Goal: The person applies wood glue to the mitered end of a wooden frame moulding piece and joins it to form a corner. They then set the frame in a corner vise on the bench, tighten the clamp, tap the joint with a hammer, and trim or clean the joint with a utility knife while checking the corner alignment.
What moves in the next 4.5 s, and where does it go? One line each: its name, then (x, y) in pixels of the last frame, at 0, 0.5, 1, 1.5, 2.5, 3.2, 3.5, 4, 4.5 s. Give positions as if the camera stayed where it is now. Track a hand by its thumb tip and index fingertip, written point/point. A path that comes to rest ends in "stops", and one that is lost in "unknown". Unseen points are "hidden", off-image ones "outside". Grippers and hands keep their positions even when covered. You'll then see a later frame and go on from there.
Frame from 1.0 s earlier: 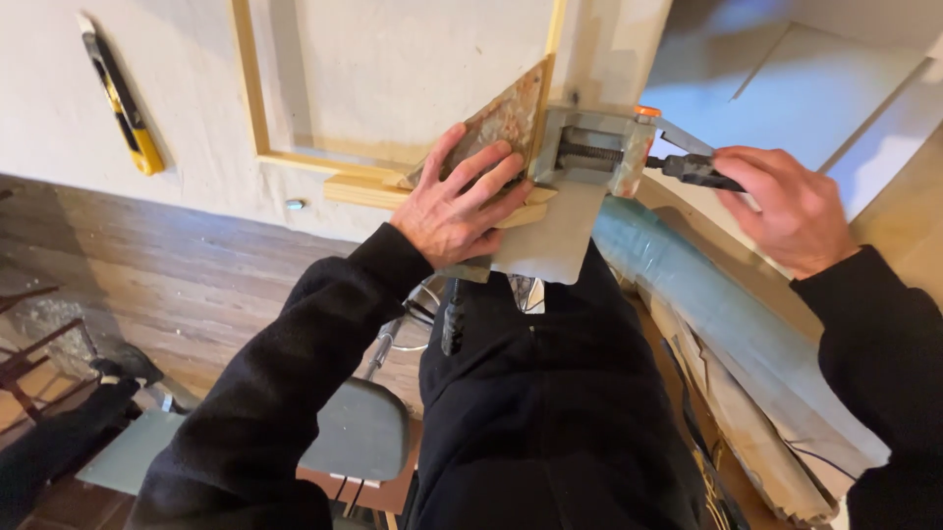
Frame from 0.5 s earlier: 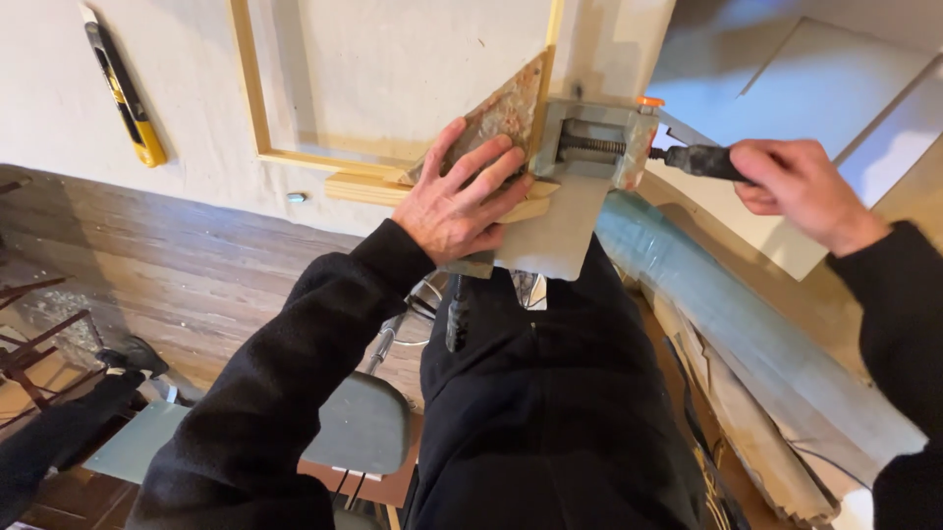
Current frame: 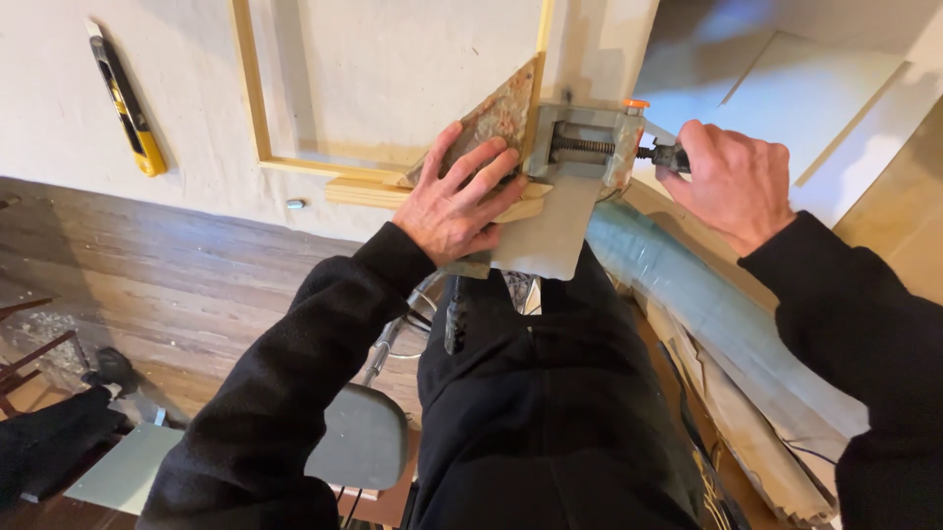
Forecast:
black vise screw handle: (454, 324) (454, 324) (454, 324) (454, 290) hidden hidden hidden hidden hidden
rectangular wooden frame: (392, 68) (392, 68) (392, 68) (392, 68) (391, 18) (393, 6) (390, 9) outside outside
short mitered wooden strip: (420, 197) (420, 197) (420, 197) (420, 197) (418, 222) (420, 188) (421, 189) (427, 189) (432, 187)
left hand: (495, 226)/(524, 179) (495, 229)/(524, 181) (493, 206)/(518, 161) (492, 179)/(516, 129) (359, 127)/(379, 104) (348, 128)/(371, 114) (346, 128)/(368, 117) (344, 126)/(364, 115) (343, 120)/(363, 105)
right hand: (667, 162)/(695, 151) (678, 167)/(707, 172) (658, 212)/(670, 212) (468, 272)/(452, 283) (479, 193)/(507, 171) (477, 193)/(487, 167) (477, 194)/(486, 167) (486, 196)/(501, 175) (516, 144)/(531, 150)

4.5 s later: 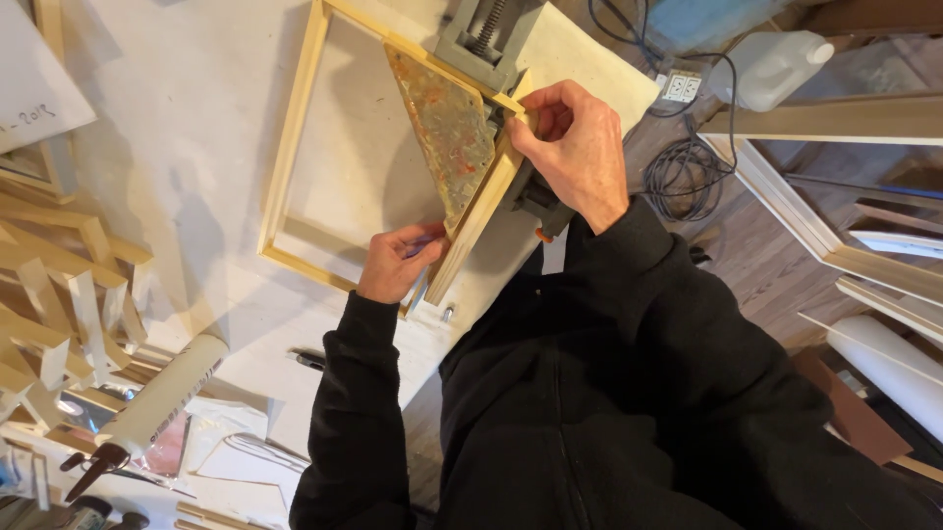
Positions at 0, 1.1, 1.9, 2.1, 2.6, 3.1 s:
black vise screw handle: hidden hidden (635, 235) (634, 233) (617, 221) hidden
short mitered wooden strip: (477, 218) (487, 210) (479, 208) (480, 209) (471, 207) (461, 202)
right hand: (514, 124)/(532, 112) (550, 109)/(530, 113) (637, 164)/(629, 175) (603, 230)/(619, 186) (583, 206)/(602, 177) (507, 123)/(521, 112)

